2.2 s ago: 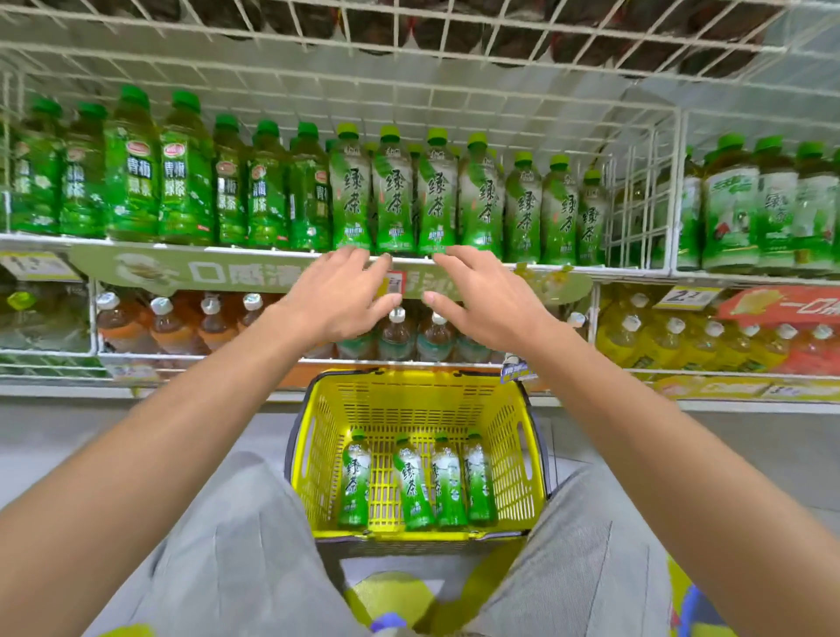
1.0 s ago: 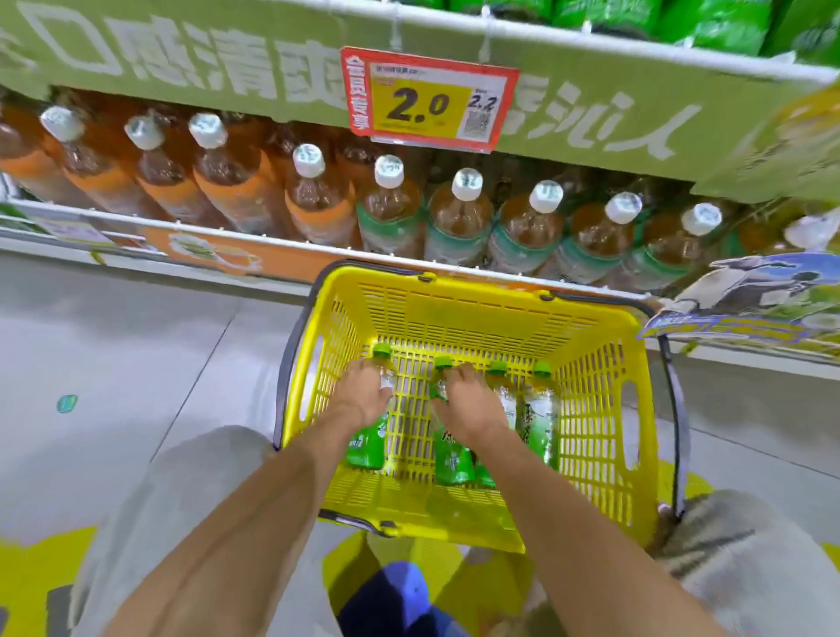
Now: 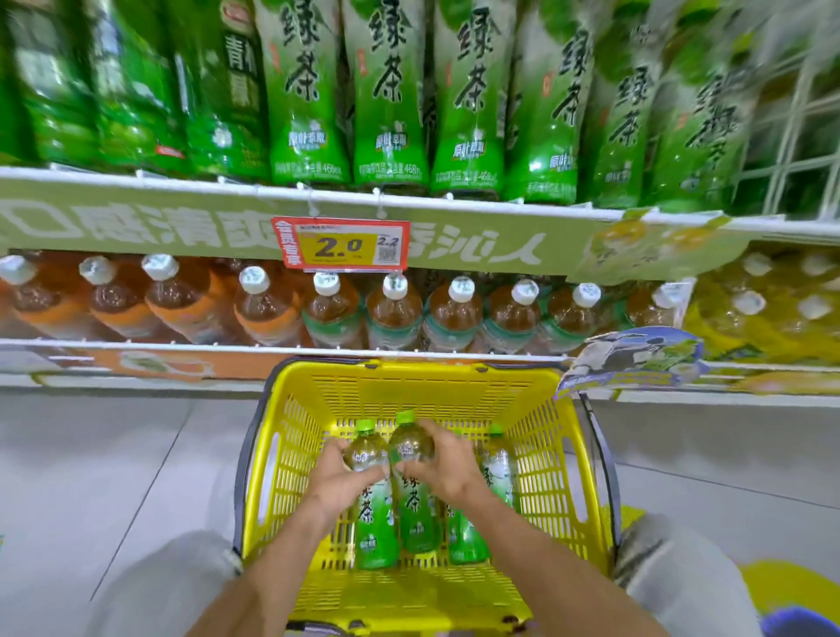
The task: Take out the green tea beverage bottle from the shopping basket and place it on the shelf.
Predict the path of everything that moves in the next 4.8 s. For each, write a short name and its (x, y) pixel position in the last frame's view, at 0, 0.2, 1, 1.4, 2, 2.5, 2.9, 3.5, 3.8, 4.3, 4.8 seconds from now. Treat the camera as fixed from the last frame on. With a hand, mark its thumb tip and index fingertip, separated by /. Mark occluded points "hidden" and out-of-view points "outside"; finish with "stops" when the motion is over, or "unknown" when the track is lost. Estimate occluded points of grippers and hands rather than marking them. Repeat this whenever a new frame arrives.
green tea bottle with lime cap: (373, 496) (379, 468) (794, 103) outside (662, 80) (639, 95) (633, 95) (625, 94) stops
green tea bottle with lime cap: (415, 483) (427, 459) (839, 143) outside (756, 121) (725, 137) (758, 121) (747, 115) stops
left hand: (394, 472)/(355, 448) (409, 454)/(356, 398) outside outside (725, 3)/outside (689, 12)/outside outside outside (635, 102)/(542, 28) (476, 371)/(439, 290) (467, 479)/(439, 453)
right hand: (391, 468)/(414, 423) (402, 449)/(432, 388) outside outside (773, 73)/(807, 20) (743, 79)/(774, 32) (794, 1)/outside outside (761, 66)/(782, 1) (561, 376)/(589, 308) (495, 468)/(515, 448)

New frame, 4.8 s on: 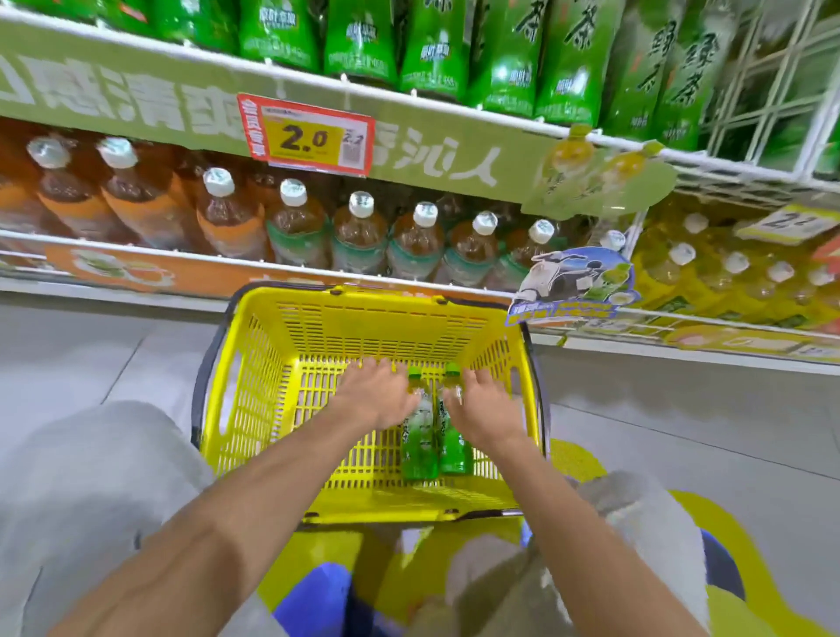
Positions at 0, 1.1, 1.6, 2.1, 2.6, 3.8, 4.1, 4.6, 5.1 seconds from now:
green tea bottle with lime cap: (419, 428) (427, 421) (399, 427) (414, 377) outside (683, 19) (660, 36) (662, 24) (661, 22)
green tea bottle with lime cap: (454, 424) (458, 424) (434, 428) (470, 384) outside (751, 25) (731, 37) stops
left hand: (418, 394)/(395, 374) (428, 406)/(408, 407) (409, 407)/(380, 387) (424, 366)/(390, 309) outside outside outside outside outside
right hand: (444, 387)/(465, 374) (445, 406)/(466, 391) (415, 426)/(440, 384) (443, 383)/(478, 309) (683, 35)/outside (716, 9)/outside (706, 22)/outside outside outside

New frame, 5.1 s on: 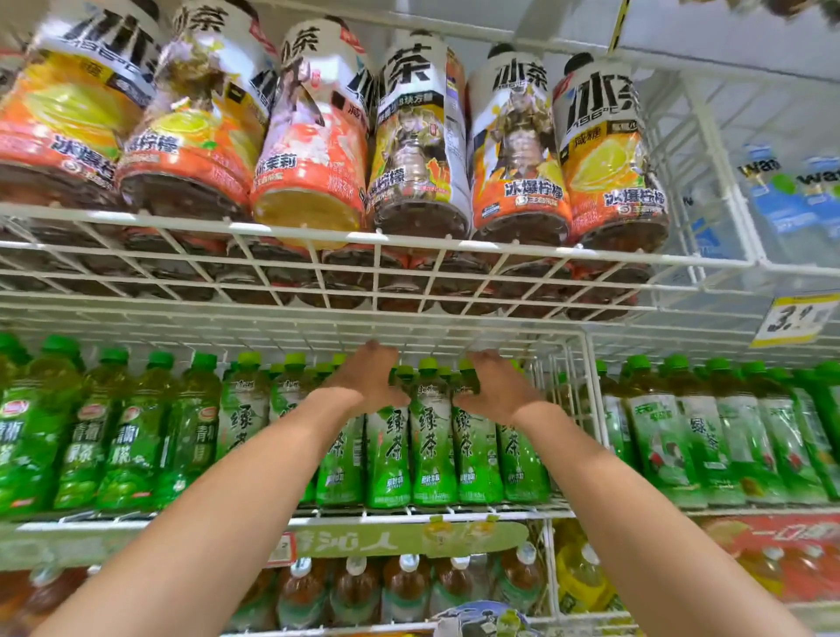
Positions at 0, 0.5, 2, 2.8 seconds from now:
left hand: (407, 403)/(394, 360) (404, 404)/(398, 356) (455, 376)/(435, 354) (454, 394)/(441, 373)
right hand: (454, 401)/(467, 357) (461, 403)/(464, 357) (496, 371)/(509, 347) (505, 398)/(513, 372)

